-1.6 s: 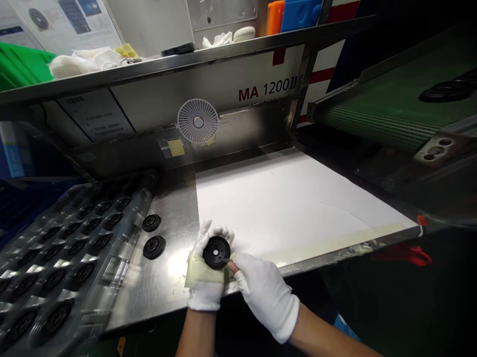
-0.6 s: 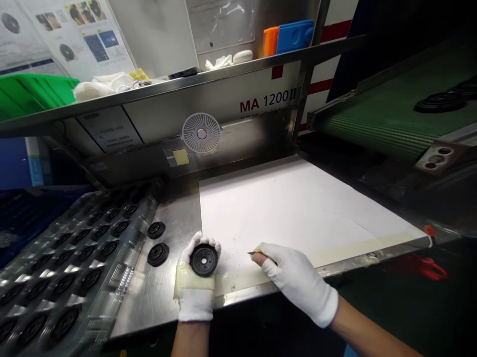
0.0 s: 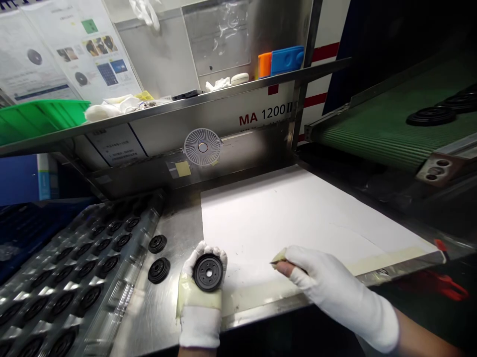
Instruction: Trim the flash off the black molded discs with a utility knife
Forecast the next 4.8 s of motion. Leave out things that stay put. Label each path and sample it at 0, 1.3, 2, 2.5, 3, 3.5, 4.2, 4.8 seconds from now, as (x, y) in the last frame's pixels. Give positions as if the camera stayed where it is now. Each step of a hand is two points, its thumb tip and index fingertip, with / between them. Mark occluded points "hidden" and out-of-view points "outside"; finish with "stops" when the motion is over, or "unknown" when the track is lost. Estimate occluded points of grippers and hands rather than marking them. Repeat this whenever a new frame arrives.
utility knife: (277, 264) (415, 83) (314, 183) (252, 244) (239, 263) (238, 274) (234, 275) (233, 278)
black molded disc: (208, 273) hidden hidden (146, 293) stops
black molded disc: (431, 117) (421, 111) (337, 158) (223, 273) (221, 273) (223, 272) (220, 274) (215, 277)
right hand: (272, 265)/(277, 277) (408, 93)/(414, 96) (348, 157)/(339, 156) (258, 251)/(250, 251) (243, 265)/(248, 275) (242, 275)/(243, 283) (240, 279)/(240, 287) (238, 283)/(239, 292)

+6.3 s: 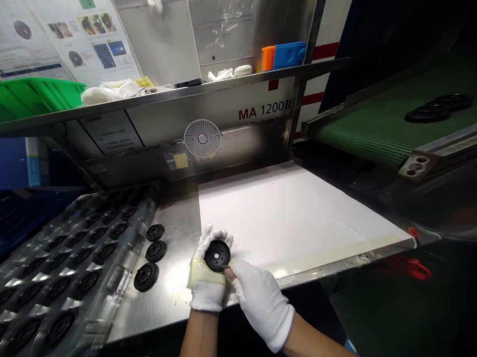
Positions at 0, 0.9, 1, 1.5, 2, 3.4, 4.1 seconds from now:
utility knife: (227, 268) (230, 269) (231, 269) (281, 230) (280, 264) (255, 278) (266, 317)
black molded disc: (217, 256) (219, 255) (219, 255) (219, 256) (235, 290) (237, 283) (245, 290)
left hand: (210, 237)/(209, 229) (215, 237)/(214, 233) (214, 236)/(213, 233) (207, 235)/(213, 226) (225, 245)/(251, 242) (251, 275)/(240, 270) (257, 283)/(249, 279)
right hand: (233, 269)/(232, 279) (238, 271)/(238, 282) (238, 270)/(238, 284) (280, 244)/(279, 218) (280, 266)/(293, 272) (266, 277)/(268, 284) (274, 302)/(274, 306)

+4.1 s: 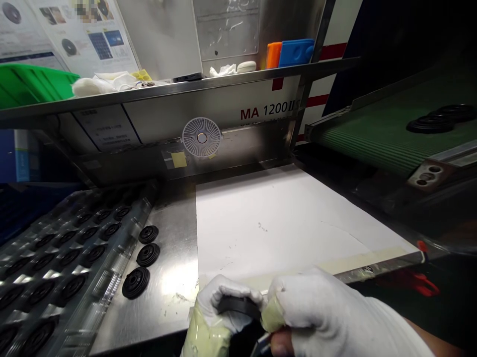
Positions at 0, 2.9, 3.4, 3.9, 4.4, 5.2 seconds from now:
utility knife: (262, 344) (231, 271) (232, 268) (232, 265) (232, 266) (225, 281)
black molded disc: (239, 307) (132, 273) stops
black molded disc: (430, 125) (218, 264) stops
left hand: (253, 300)/(244, 295) (214, 243)/(212, 241) (209, 240)/(210, 238) (210, 245)/(210, 239) (211, 247)/(212, 239) (212, 244)/(208, 243)
right hand: (272, 327)/(272, 331) (235, 271)/(239, 281) (236, 269)/(238, 279) (237, 268)/(239, 279) (238, 273)/(237, 280) (232, 283)/(234, 296)

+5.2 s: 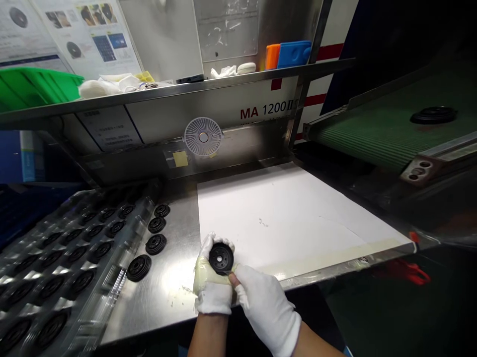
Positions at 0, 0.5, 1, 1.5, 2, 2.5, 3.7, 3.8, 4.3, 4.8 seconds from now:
utility knife: (230, 273) (229, 272) (231, 272) (238, 272) (247, 273) (251, 243) (313, 239) (318, 239) (314, 255) (304, 255)
black molded disc: (221, 258) (221, 258) (222, 258) (223, 258) (231, 258) (241, 252) (233, 252) (233, 252) (238, 259) (239, 280)
left hand: (216, 239)/(212, 238) (215, 239)/(211, 233) (215, 238)/(211, 232) (219, 238)/(218, 235) (225, 234)/(224, 234) (224, 234)/(229, 227) (222, 237)/(242, 236) (221, 238)/(242, 237) (225, 244)/(241, 237) (230, 258)/(249, 260)
right hand: (236, 274)/(238, 286) (237, 273)/(239, 285) (237, 274)/(239, 286) (244, 271)/(246, 289) (245, 272)/(238, 269) (249, 241)/(249, 248) unknown

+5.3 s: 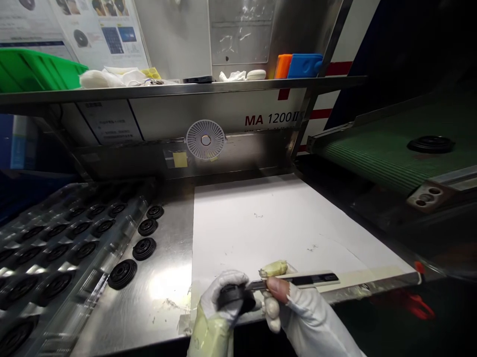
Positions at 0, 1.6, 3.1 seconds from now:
utility knife: (294, 283) (300, 297) (299, 308)
black molded disc: (236, 299) (241, 320) (235, 312)
left hand: (243, 297)/(241, 282) (249, 312)/(251, 295) (219, 274)/(234, 285)
right hand: (272, 274)/(270, 296) (282, 315)/(282, 327) (253, 293)/(255, 311)

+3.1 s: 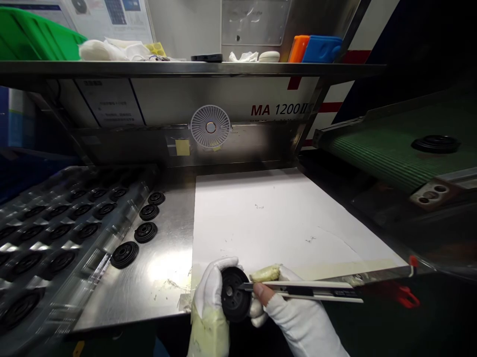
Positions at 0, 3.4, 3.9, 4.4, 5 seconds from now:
utility knife: (300, 291) hidden hidden (362, 181) (266, 168)
black molded disc: (234, 294) hidden hidden hidden (174, 222)
black molded disc: (435, 144) (435, 144) (427, 143) (302, 155) (251, 161)

